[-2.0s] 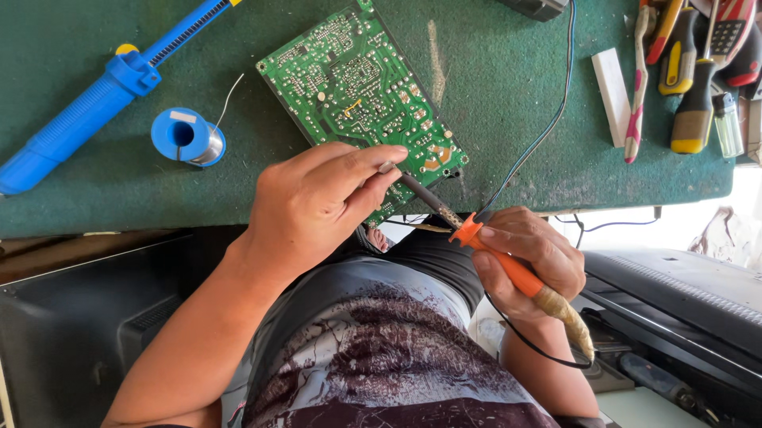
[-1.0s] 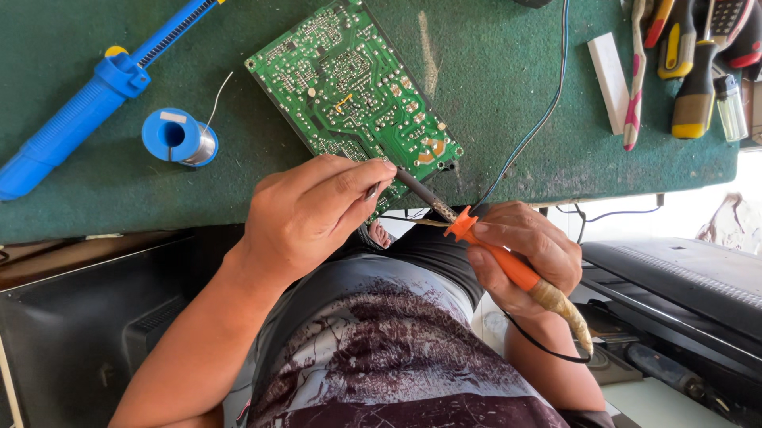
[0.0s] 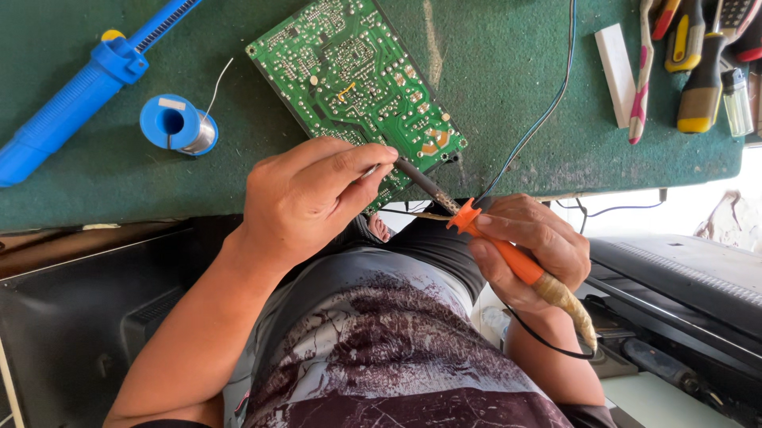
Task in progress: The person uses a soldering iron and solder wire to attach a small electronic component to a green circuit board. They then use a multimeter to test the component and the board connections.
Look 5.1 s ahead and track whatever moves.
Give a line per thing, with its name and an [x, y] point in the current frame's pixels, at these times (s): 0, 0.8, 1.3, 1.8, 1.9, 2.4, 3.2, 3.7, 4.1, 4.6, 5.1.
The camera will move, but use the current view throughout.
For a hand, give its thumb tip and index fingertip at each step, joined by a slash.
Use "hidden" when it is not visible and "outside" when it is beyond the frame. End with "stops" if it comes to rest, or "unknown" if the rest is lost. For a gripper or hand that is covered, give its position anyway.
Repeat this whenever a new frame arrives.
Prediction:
orange-handled soldering iron: [492, 239] [490, 240] [490, 242] [490, 243] [490, 244] [488, 249] [491, 242] [489, 243] [484, 245] [473, 250] [472, 251]
metal tweezers: [369, 171] [373, 169] [381, 157] stops
right hand: [476, 241]/[483, 227] [475, 244]/[481, 228] [473, 243]/[480, 229] [476, 241]/[481, 230] [476, 240]/[481, 231] [474, 247]/[478, 240] [471, 239]/[481, 233] [467, 239]/[477, 233] [465, 245]/[473, 233] [459, 247]/[465, 240] [456, 249]/[460, 240]

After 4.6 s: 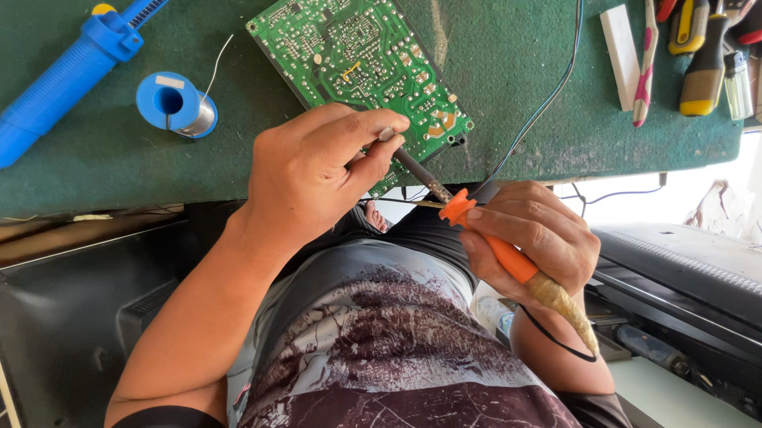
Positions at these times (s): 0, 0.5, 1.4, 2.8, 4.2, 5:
orange-handled soldering iron: [483, 231] [483, 232] [485, 236] [502, 217] [498, 208] [497, 210]
metal tweezers: [385, 134] [386, 137] [384, 137] [350, 171] [324, 172] [320, 180]
left hand: [391, 132]/[401, 125] [390, 136]/[402, 127] [392, 135]/[402, 125] [377, 150]/[384, 142] [359, 158]/[362, 153] [359, 158]/[364, 156]
right hand: [469, 228]/[475, 221] [466, 231]/[470, 221] [467, 233]/[476, 227] [486, 219]/[495, 208] [493, 213]/[495, 200] [492, 215]/[496, 204]

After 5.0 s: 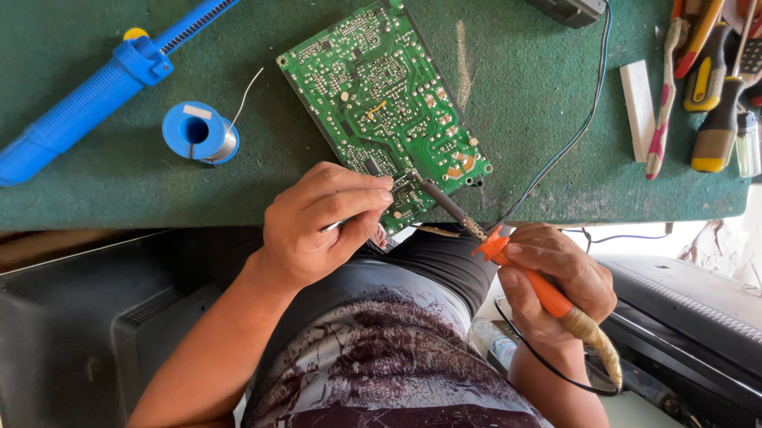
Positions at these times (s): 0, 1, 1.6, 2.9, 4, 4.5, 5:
orange-handled soldering iron: [512, 262] [520, 257] [522, 257] [518, 261] [521, 265] [513, 269] [503, 275]
metal tweezers: [339, 222] [340, 234] [357, 212] [358, 218] [386, 184] [390, 180] [390, 180]
left hand: [380, 202]/[386, 201] [384, 208]/[388, 204] [390, 197]/[396, 193] [392, 196]/[399, 198] [396, 184]/[407, 185] stops
right hand: [508, 266]/[512, 254] [516, 262]/[523, 243] [518, 258]/[525, 244] [512, 264]/[520, 250] [505, 262]/[515, 246] [495, 266]/[502, 252] [487, 272]/[497, 262]

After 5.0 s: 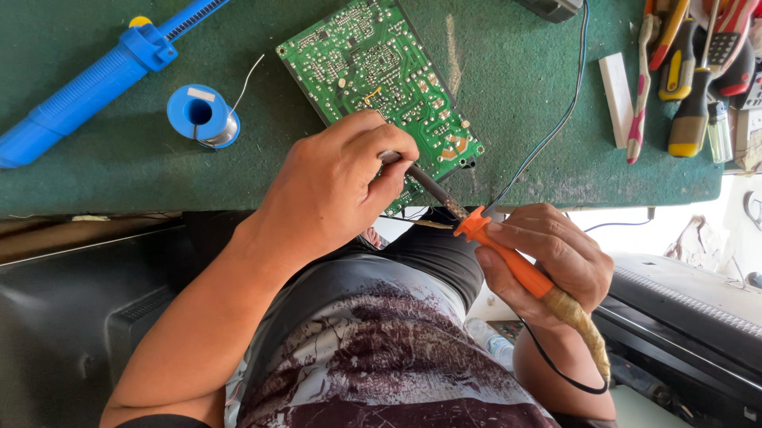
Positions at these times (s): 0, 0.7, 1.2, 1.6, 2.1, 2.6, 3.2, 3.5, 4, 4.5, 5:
orange-handled soldering iron: [498, 245] [501, 243] [499, 241] [499, 242] [502, 241] [507, 238] [511, 240] stops
metal tweezers: [389, 157] [358, 122] [358, 136] [358, 134] [356, 138] [357, 139] [357, 140] [358, 140] [359, 141] [358, 147] [359, 139]
left hand: [397, 159]/[406, 158] [379, 132]/[369, 122] [377, 144]/[368, 135] [379, 146]/[370, 135] [379, 146]/[368, 137] [380, 148]/[369, 136] [377, 147]/[365, 138] [382, 149]/[371, 138] [381, 149]/[368, 137] [377, 152]/[368, 145] [380, 148]/[365, 135]
right hand: [483, 244]/[492, 233] [485, 241]/[495, 232] [486, 246]/[498, 228] [488, 248]/[498, 229] [494, 249]/[505, 233] [500, 244]/[508, 230] [504, 244]/[511, 227] stops

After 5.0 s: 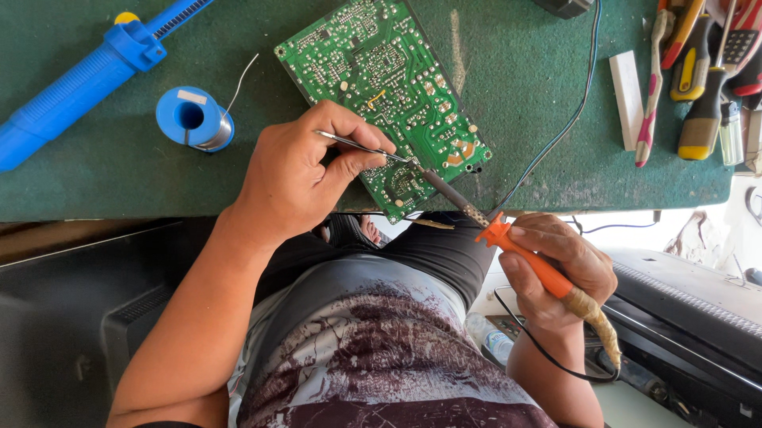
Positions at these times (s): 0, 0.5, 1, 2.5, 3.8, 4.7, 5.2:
metal tweezers: [360, 145] [370, 114] [368, 112] [372, 105] [374, 123] [370, 123] [367, 124]
left hand: [381, 155]/[366, 142] [383, 139]/[374, 114] [388, 135]/[367, 109] [387, 130]/[367, 81] [383, 145]/[383, 95] [382, 145]/[368, 102] [382, 144]/[366, 96]

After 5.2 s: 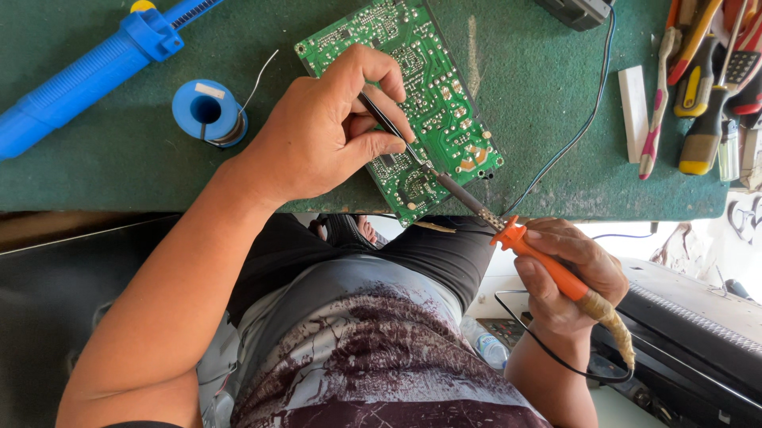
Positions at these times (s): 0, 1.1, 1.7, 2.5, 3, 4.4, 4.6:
metal tweezers: [389, 126] [377, 98] [393, 147] [394, 142] [394, 143] [390, 140] [387, 138]
tiny black electronic component: hidden [429, 167] [429, 167] [428, 164] [427, 164] [428, 152] [427, 150]
left hand: [402, 147]/[391, 98] [394, 125]/[370, 47] [408, 164]/[411, 139] [410, 162]/[411, 137] [410, 161]/[411, 136] [411, 152]/[410, 135] [410, 151]/[407, 132]

